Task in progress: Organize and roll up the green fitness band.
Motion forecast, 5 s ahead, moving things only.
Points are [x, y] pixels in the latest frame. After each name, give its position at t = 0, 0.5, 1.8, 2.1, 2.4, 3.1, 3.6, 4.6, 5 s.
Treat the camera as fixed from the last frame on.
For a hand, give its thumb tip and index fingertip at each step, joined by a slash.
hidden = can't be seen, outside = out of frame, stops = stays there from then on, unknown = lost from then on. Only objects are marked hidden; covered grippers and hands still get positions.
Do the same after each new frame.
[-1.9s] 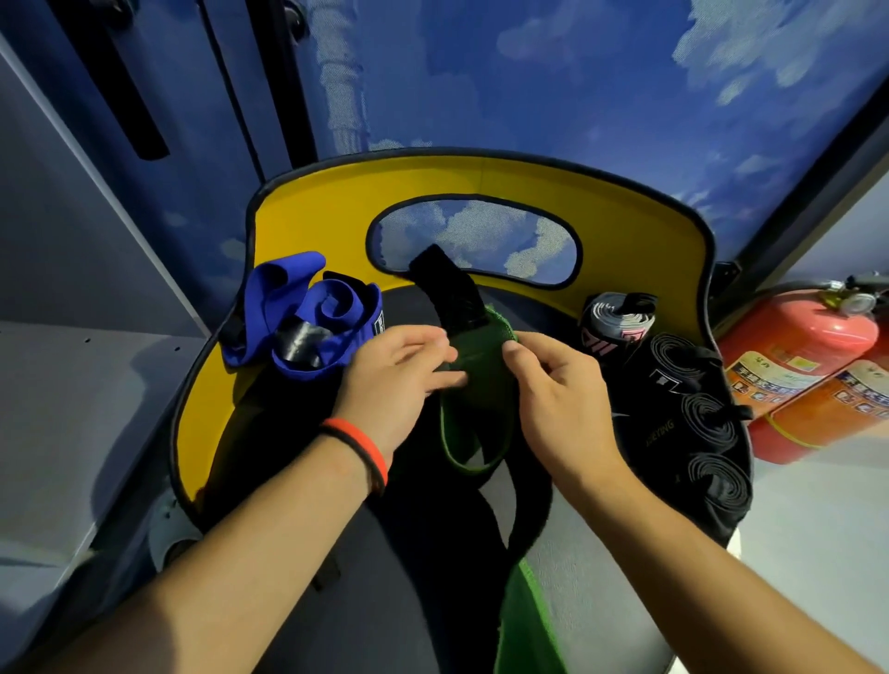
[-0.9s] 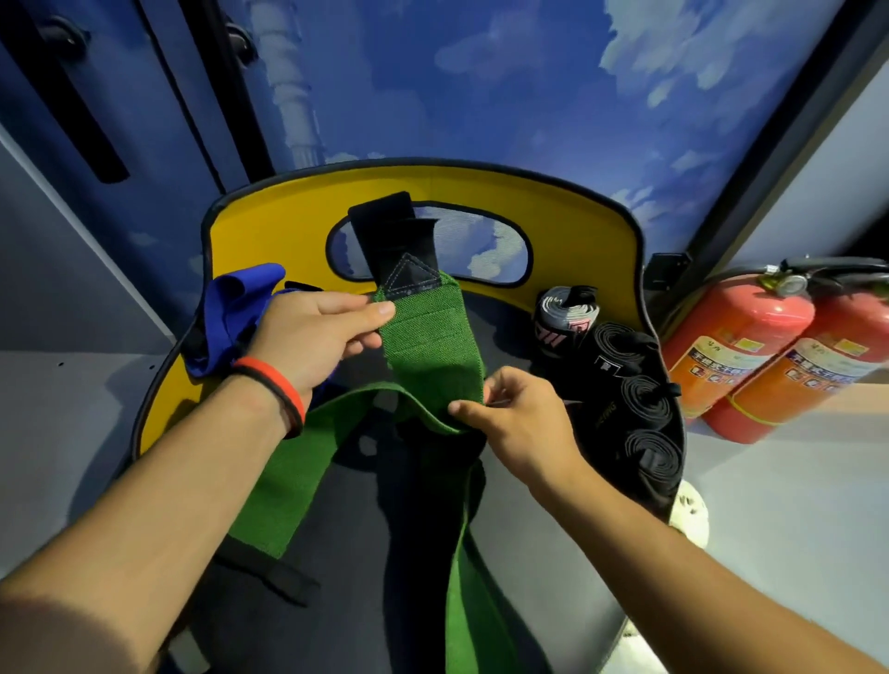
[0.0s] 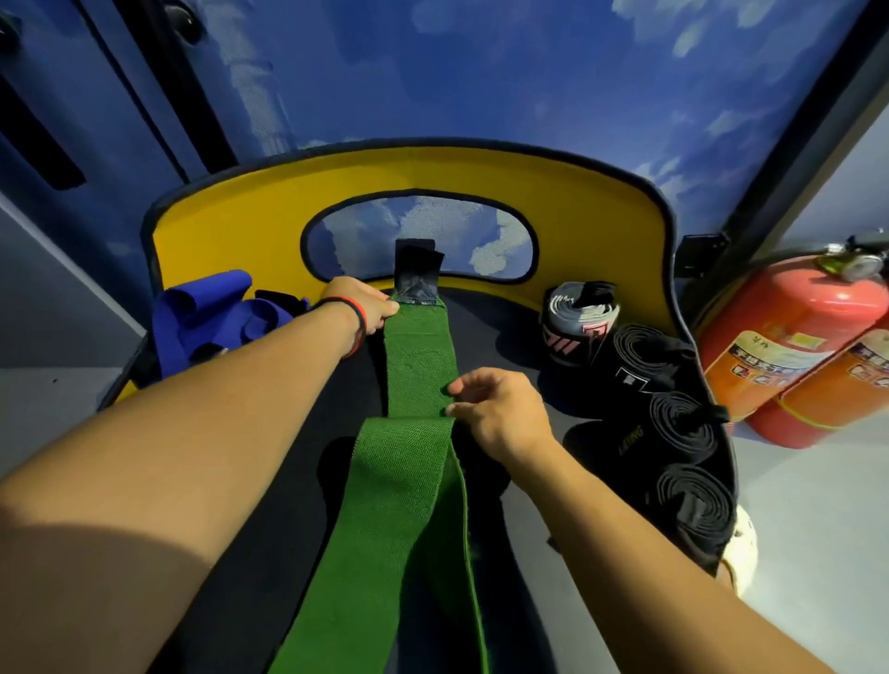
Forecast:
green fitness band: [410, 452] [411, 450] [396, 532] [397, 558] [402, 550] [402, 552] [398, 550] [409, 498] [422, 491]
left hand: [400, 306]/[388, 300] [383, 304]/[386, 296] [334, 628]/[324, 615] [349, 645]/[338, 621] outside/[348, 647] outside outside [404, 421]/[423, 408] [418, 425]/[422, 382]
right hand: [448, 408]/[451, 400] [437, 398]/[433, 386] outside/[475, 638] outside outside outside outside [373, 599]/[385, 573] [401, 593]/[419, 539]

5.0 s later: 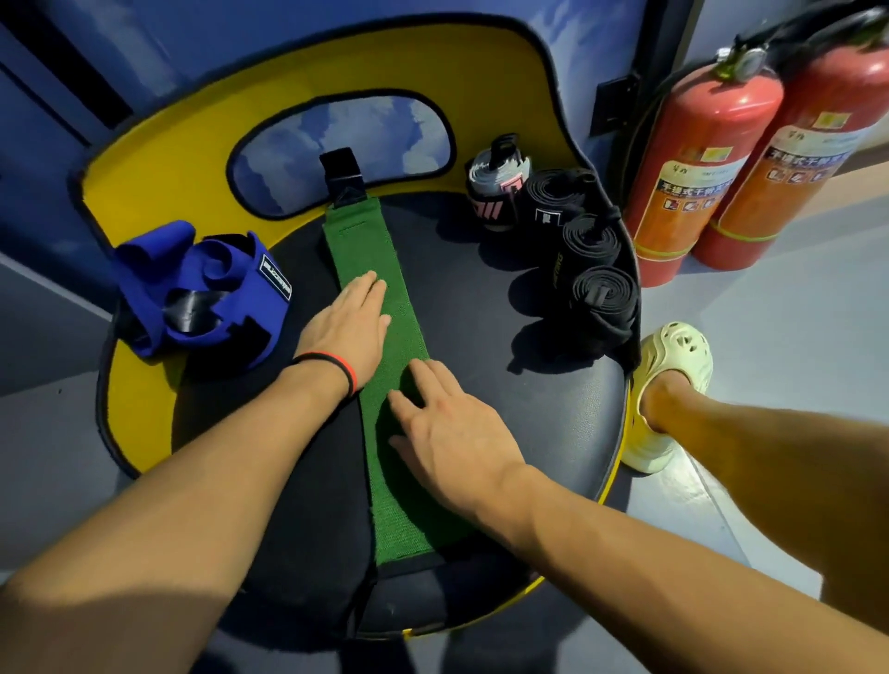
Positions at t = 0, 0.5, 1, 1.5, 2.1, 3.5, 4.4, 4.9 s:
green fitness band: [396, 361] [386, 344] [373, 369] [369, 369] [367, 360] [364, 349] [370, 374] [372, 366]
left hand: [381, 314]/[376, 279] [375, 327]/[362, 288] [403, 555]/[399, 514] [400, 531]/[403, 519] [405, 538]/[400, 513] [383, 491]/[387, 493] [398, 518]/[368, 529] [390, 493]/[366, 506]
right hand: [393, 429]/[400, 393] [407, 419]/[402, 383] [457, 526]/[453, 498] [450, 526]/[435, 507] [445, 519]/[434, 504] [442, 488]/[436, 469] [441, 513]/[445, 507] [458, 515]/[445, 473]

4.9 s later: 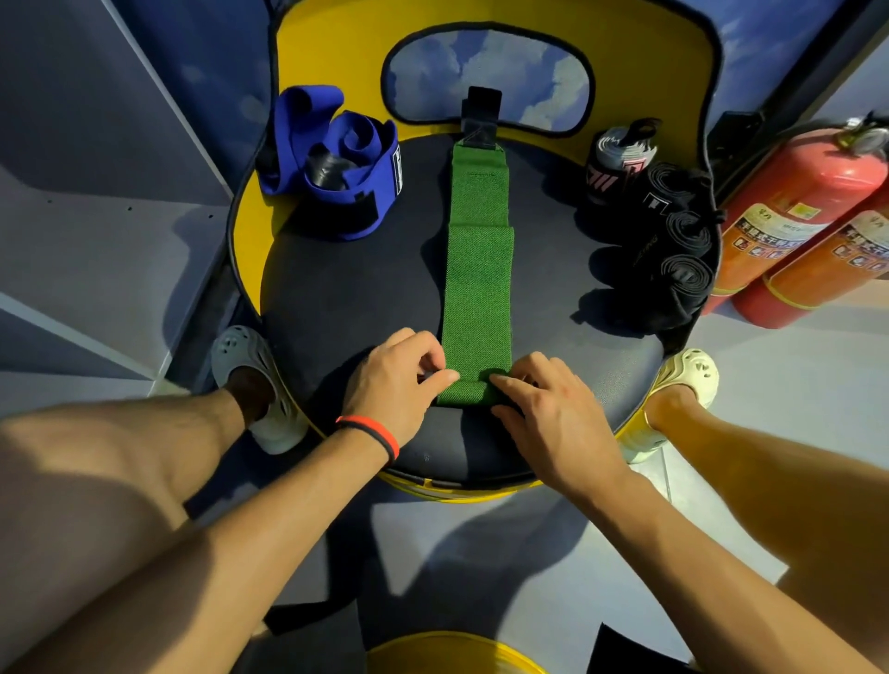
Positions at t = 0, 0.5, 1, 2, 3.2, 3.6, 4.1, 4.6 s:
green fitness band: [478, 268] [478, 261] [478, 259] [481, 276] [488, 293] [490, 291] [489, 288] [489, 283]
left hand: [456, 373]/[438, 374] [455, 381]/[443, 371] [450, 362]/[442, 364] [466, 378]/[450, 370] [470, 366]/[451, 384] [475, 373]/[460, 374] [469, 357]/[454, 367] [476, 389]/[463, 358]
right hand: [500, 411]/[499, 378] [503, 393]/[500, 371] [503, 381]/[506, 364] [500, 402]/[500, 368] [514, 395]/[517, 380] [512, 383]/[527, 381] [512, 375]/[516, 362] [511, 377]/[511, 359]

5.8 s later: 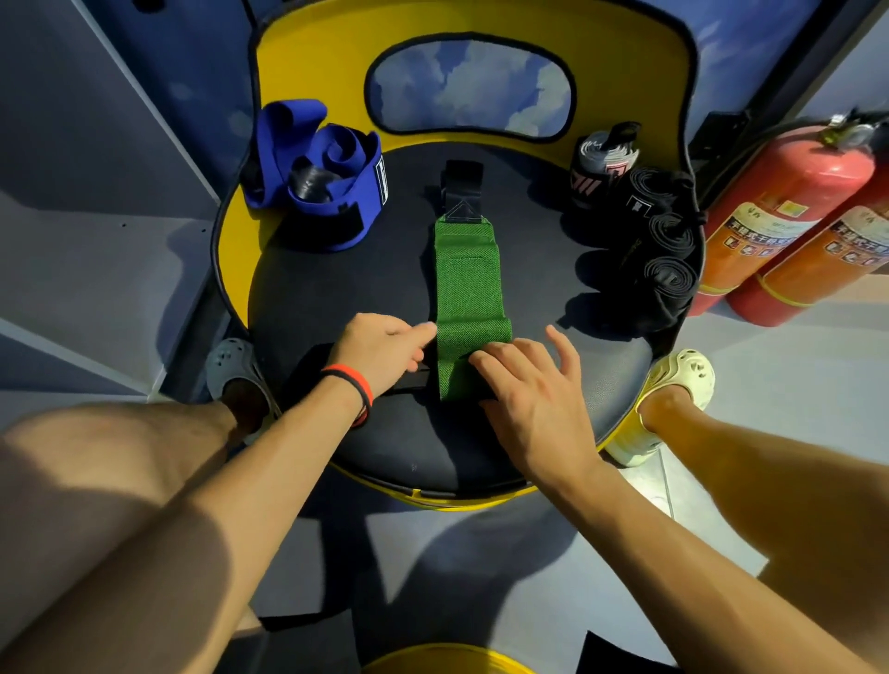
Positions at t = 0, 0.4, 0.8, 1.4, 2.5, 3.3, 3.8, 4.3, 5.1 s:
green fitness band: [469, 306] [473, 316] [471, 321] [479, 315] [473, 347] [477, 338] [480, 337] [474, 342] [468, 347]
left hand: [433, 326]/[423, 355] [453, 342]/[462, 319] [447, 351]/[457, 326] [437, 342]/[448, 329] [461, 391]/[448, 382] [462, 353]/[434, 368] [469, 390]/[457, 369] [471, 356]/[438, 391] [452, 334]/[463, 303]
right hand: [495, 395]/[480, 360] [491, 422]/[479, 380] [478, 412]/[469, 378] [469, 383]/[468, 360] [478, 367]/[504, 371] [486, 394]/[493, 383] [481, 397]/[501, 360] [485, 395]/[487, 364] [502, 415]/[482, 361]

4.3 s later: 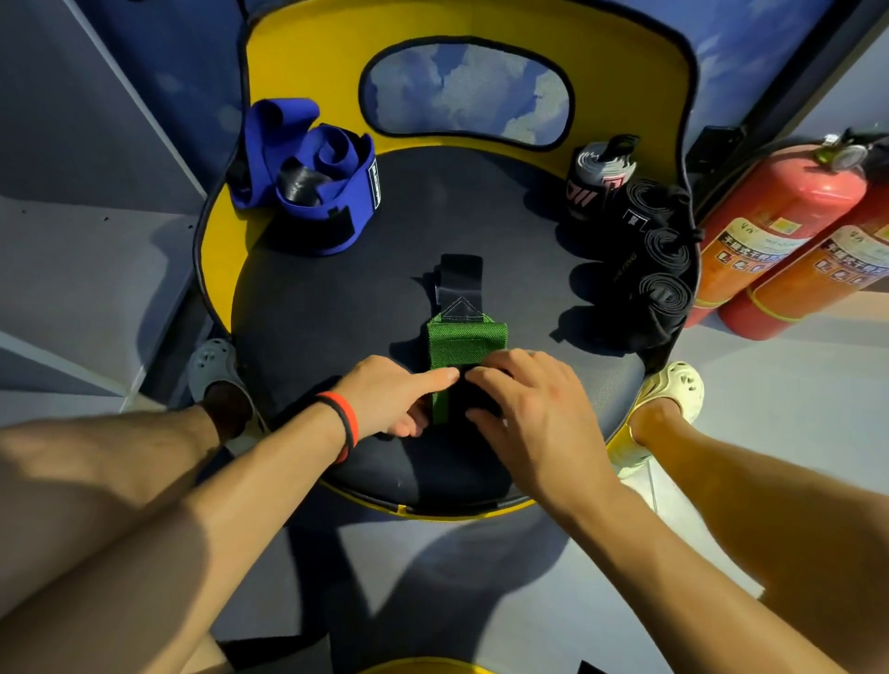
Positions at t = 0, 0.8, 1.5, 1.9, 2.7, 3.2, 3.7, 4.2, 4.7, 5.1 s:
green fitness band: [464, 356] [458, 360] [455, 354] [446, 352] [446, 355] [450, 348] [466, 370] [474, 361] [474, 415] [477, 395]
left hand: [461, 370]/[426, 405] [442, 346]/[454, 315] [431, 335]/[462, 295] [419, 330]/[439, 276] [441, 375]/[426, 368] [436, 365]/[430, 365] [459, 368]/[438, 378] [453, 329]/[442, 339] [476, 394]/[455, 414] [474, 355]/[420, 392]
right hand: [474, 410]/[477, 378] [491, 430]/[472, 375] [485, 433]/[463, 378] [481, 436]/[462, 376] [459, 413]/[448, 356] [451, 370]/[488, 365] [470, 354]/[515, 391] [483, 399]/[495, 347] [497, 393]/[504, 403] [490, 431]/[498, 377]

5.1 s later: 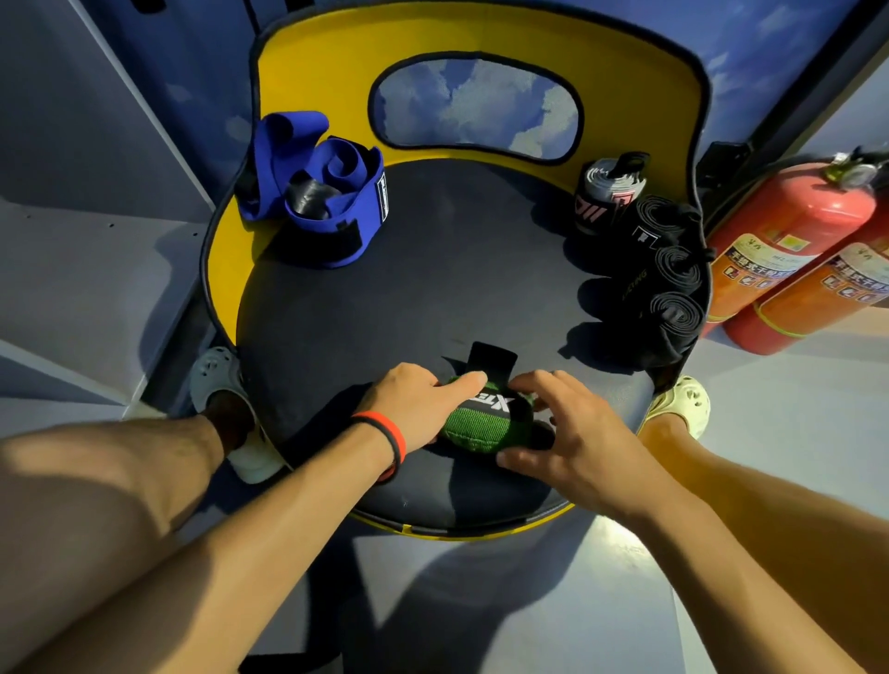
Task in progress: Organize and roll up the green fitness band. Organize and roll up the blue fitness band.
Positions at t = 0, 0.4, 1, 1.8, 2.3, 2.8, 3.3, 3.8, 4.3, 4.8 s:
green fitness band: [486, 414] [496, 398] [481, 420] [473, 401] [461, 399] [471, 363] [573, 233] [583, 229] [600, 236] [600, 236]
loosely coiled blue fitness band: [338, 200] [338, 200] [338, 200] [338, 200] [338, 200] [338, 200] [338, 200] [338, 200] [338, 200] [372, 203]
left hand: [483, 374]/[428, 411] [483, 410]/[473, 363] [474, 368]/[416, 403] [474, 408]/[479, 368] [449, 433]/[454, 372] [470, 398]/[452, 342] [459, 340]/[458, 332] [471, 345]/[469, 340] [333, 260]/[326, 258] [306, 211]/[288, 228]
right hand: [499, 452]/[507, 395] [503, 442]/[507, 391] [507, 404]/[525, 414] [468, 444]/[492, 390] [454, 439]/[480, 366] [461, 389]/[468, 325] [566, 261]/[583, 211] [580, 239]/[599, 207] [370, 242]/[359, 206] [388, 269]/[387, 258]

